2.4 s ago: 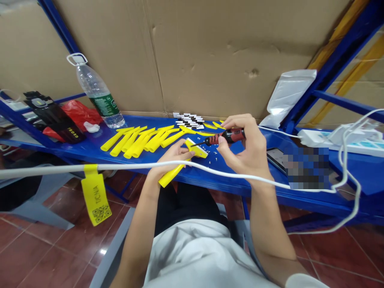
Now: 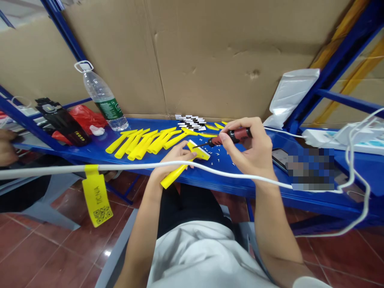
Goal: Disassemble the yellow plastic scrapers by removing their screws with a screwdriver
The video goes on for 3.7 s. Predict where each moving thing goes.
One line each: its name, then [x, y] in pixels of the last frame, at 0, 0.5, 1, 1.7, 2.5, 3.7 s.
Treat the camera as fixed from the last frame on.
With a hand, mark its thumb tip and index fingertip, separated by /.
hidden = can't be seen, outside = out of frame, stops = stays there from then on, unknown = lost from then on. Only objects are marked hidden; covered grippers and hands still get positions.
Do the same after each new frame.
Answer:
red and black electric screwdriver: [232, 137] [231, 141] [240, 137] [271, 127] [291, 123] [290, 124]
yellow plastic scraper: [184, 165] [184, 165] [183, 166] [180, 138] [206, 129] [191, 133]
left hand: [201, 154]/[196, 146] [202, 154]/[197, 146] [201, 153]/[195, 152] [197, 127]/[193, 125] [218, 123]/[219, 124] [197, 137]/[197, 138]
right hand: [222, 135]/[227, 131] [219, 140]/[221, 137] [232, 129]/[236, 131] [268, 113]/[273, 118] [292, 109]/[295, 114] [294, 107]/[296, 115]

